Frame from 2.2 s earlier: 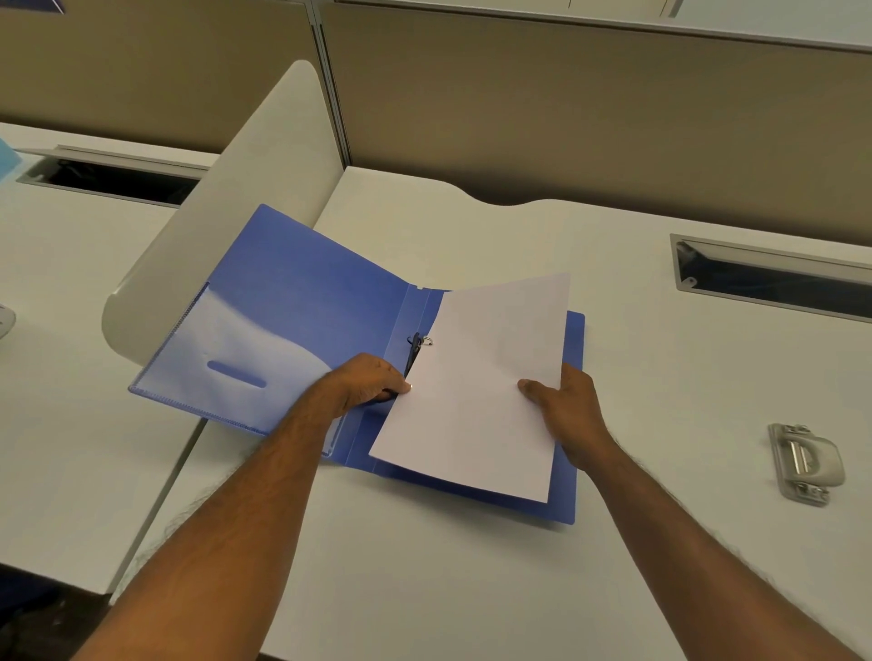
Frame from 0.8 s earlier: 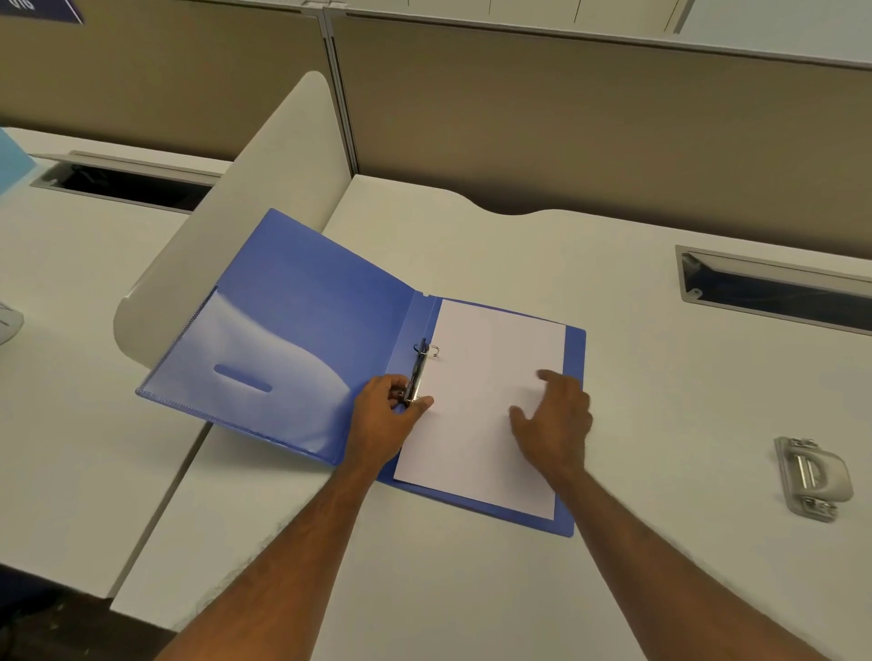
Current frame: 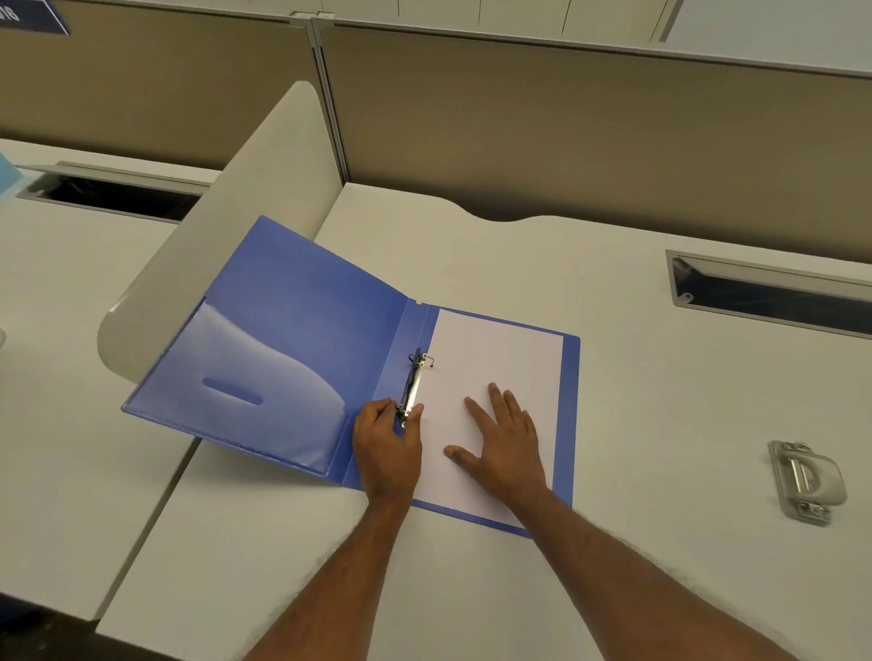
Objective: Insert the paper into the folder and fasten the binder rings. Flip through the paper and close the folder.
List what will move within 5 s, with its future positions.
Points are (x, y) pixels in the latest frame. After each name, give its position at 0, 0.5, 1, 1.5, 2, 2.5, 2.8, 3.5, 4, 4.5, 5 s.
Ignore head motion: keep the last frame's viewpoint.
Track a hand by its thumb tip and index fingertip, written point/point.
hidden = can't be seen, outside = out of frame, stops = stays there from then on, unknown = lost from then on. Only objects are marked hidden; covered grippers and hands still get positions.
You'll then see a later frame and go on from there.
stack of white paper sheets: (486, 413) (483, 415) (484, 417) (484, 417) (484, 417) (484, 417) (484, 417) (493, 426) (496, 427) (499, 425) (443, 413)
left hand: (418, 406)/(399, 404) (403, 369)/(404, 389) (415, 381)/(399, 386) (416, 380)/(397, 387) (420, 373)/(411, 384) (433, 379)/(424, 387) (427, 389)/(422, 393) (434, 399)/(430, 397) (522, 408)/(517, 410) (529, 392)/(502, 390) (344, 353)/(337, 351)
right hand: (449, 440)/(472, 390) (466, 451)/(485, 401) (478, 452)/(501, 405) (476, 453)/(500, 404) (476, 453)/(500, 404) (476, 455)/(500, 405) (477, 456)/(501, 406) (543, 450)/(566, 443) (505, 438)/(522, 423) (517, 435)/(538, 418) (552, 443)/(549, 443)

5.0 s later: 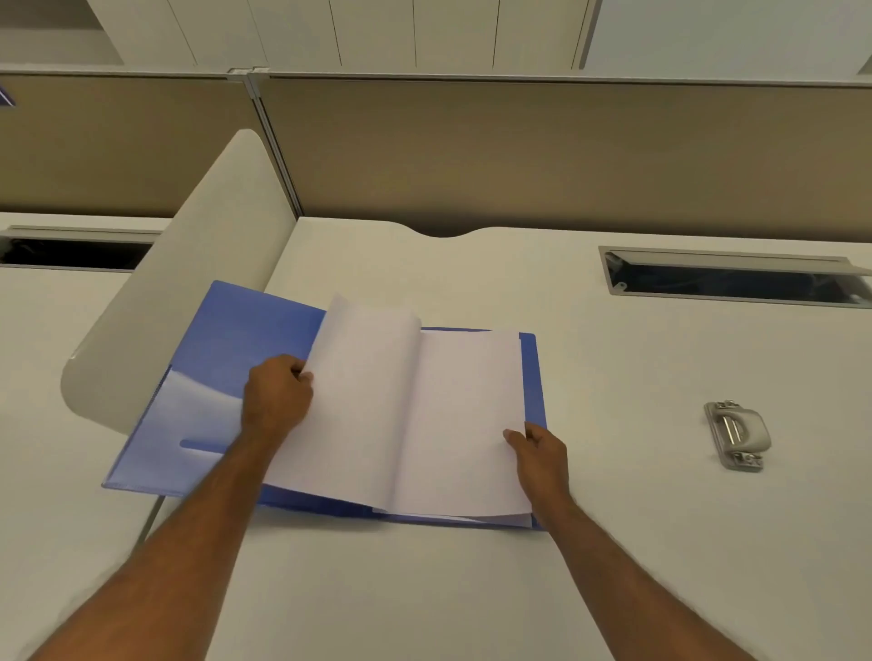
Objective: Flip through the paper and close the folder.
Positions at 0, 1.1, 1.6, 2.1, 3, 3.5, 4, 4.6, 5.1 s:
left hand: (306, 372)/(301, 372) (425, 406)/(422, 419) (278, 406)/(272, 421) (275, 423)/(265, 414) (455, 431)/(437, 410) (470, 413)/(469, 434) (448, 404)/(434, 432) (282, 399)/(278, 412) (481, 419)/(469, 441)
right hand: (509, 430)/(508, 431) (477, 434)/(464, 421) (480, 468)/(528, 455) (482, 470)/(526, 451) (483, 466)/(523, 443) (466, 441)/(475, 428) (498, 439)/(499, 452) (519, 452)/(532, 475) (508, 435)/(495, 423)

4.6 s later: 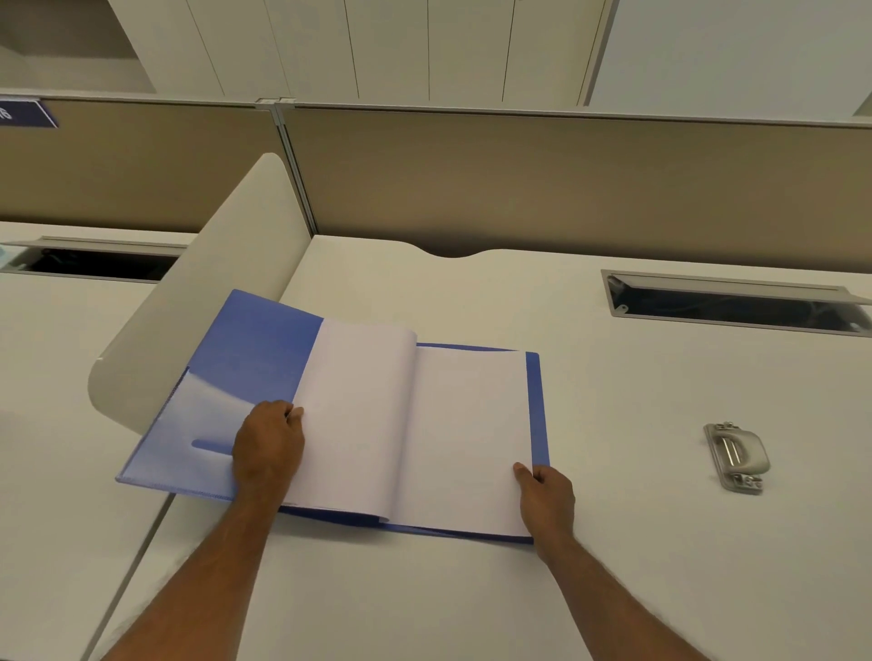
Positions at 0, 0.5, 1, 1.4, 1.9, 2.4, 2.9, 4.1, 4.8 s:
blue ring binder: (368, 423) (368, 423) (368, 423) (368, 423) (368, 423) (368, 423) (368, 423) (371, 420) (435, 423)
stack of white paper sheets: (407, 429) (404, 428) (385, 422) (356, 422) (368, 421) (443, 428) (470, 435) stops
left hand: (292, 406)/(287, 418) (483, 429)/(471, 452) (376, 413)/(375, 420) (281, 430)/(280, 450) (364, 441)/(337, 410) (473, 500)/(455, 426) (437, 447)/(422, 406) (248, 389)/(191, 362) (358, 319)/(363, 287)
right hand: (520, 466)/(532, 489) (510, 446)/(497, 435) (504, 480)/(513, 452) (486, 493)/(511, 454) (487, 493)/(510, 453) (492, 490)/(511, 454) (539, 414)/(542, 403) (419, 458)/(410, 419) (490, 483)/(511, 435)

